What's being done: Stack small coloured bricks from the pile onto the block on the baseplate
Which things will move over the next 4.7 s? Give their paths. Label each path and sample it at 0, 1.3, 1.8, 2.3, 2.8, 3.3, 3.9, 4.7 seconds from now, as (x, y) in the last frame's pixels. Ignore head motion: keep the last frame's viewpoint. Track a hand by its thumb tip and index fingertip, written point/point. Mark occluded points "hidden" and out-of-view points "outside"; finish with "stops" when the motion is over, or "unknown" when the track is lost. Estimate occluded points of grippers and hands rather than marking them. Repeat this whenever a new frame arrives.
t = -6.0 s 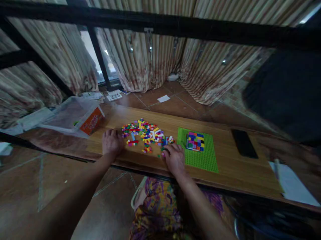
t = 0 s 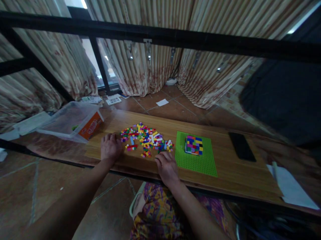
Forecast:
small green brick: (156, 157) (197, 150) (197, 151) (197, 150) (200, 149) hidden hidden hidden
right hand: (157, 158)/(153, 160) (199, 151)/(196, 150) (199, 150)/(197, 150) (198, 150)/(196, 150) (202, 150)/(201, 150) (172, 156)/(169, 156) (159, 153)/(159, 155) (200, 152)/(201, 154)

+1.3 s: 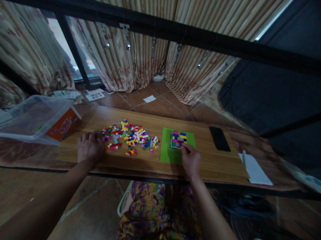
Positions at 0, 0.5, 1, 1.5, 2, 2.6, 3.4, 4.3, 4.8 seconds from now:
right hand: (183, 146)/(180, 145) (183, 145)/(181, 145) (182, 145)/(181, 145) (186, 144)/(185, 145) (157, 153)/(154, 153) (144, 150)/(144, 153) (184, 147)/(185, 149) (184, 146)/(182, 144) (185, 148)/(181, 147)

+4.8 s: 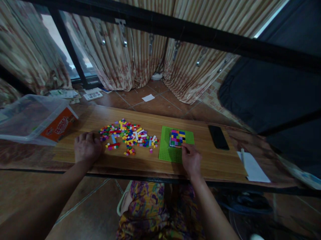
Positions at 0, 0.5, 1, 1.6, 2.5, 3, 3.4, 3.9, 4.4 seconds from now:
small yellow brick: hidden hidden hidden hidden (125, 155) (125, 155) (125, 155) (137, 151) (142, 152)
right hand: (184, 147)/(180, 146) (183, 149)/(178, 146) (187, 152)/(184, 150) (167, 163)/(164, 160) (154, 157)/(151, 155) (129, 156)/(131, 152) (139, 151)/(135, 148) (138, 152)/(138, 152) (145, 152)/(142, 153)

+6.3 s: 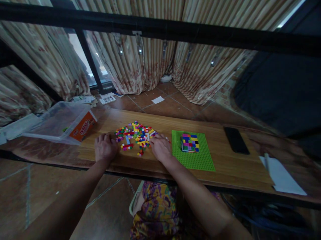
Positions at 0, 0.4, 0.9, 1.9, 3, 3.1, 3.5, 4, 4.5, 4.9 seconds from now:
small yellow square brick: hidden hidden (151, 141) (197, 146) stops
right hand: (152, 142)/(150, 144) (148, 143)/(149, 144) (150, 142)/(150, 143) (198, 146)/(196, 149) (198, 147)/(196, 149) (197, 147)/(195, 149) (197, 145)/(196, 148) (179, 150)/(176, 151) (154, 143)/(152, 144) (154, 142)/(152, 145)

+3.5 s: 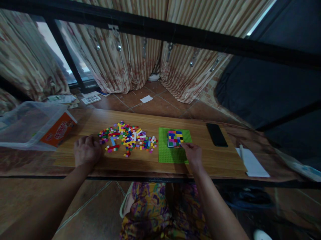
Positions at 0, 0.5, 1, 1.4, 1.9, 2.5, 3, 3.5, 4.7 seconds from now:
right hand: (182, 143)/(181, 145) (165, 148)/(163, 149) (141, 143)/(139, 144) (141, 142)/(139, 145) (181, 150)/(180, 150) (183, 143)/(182, 144) (184, 144)/(182, 145) (183, 142)/(181, 144) (156, 150)/(153, 151)

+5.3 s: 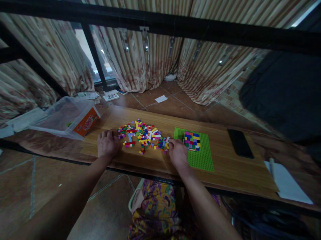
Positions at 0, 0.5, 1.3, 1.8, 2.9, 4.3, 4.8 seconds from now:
small white brick: (168, 139) (167, 143) (196, 154) (196, 149) stops
right hand: (171, 144)/(167, 143) (168, 144)/(165, 144) (195, 153)/(195, 155) (197, 148)/(195, 150) (199, 149)/(195, 149) (155, 140)/(152, 140) (156, 142)/(154, 143)

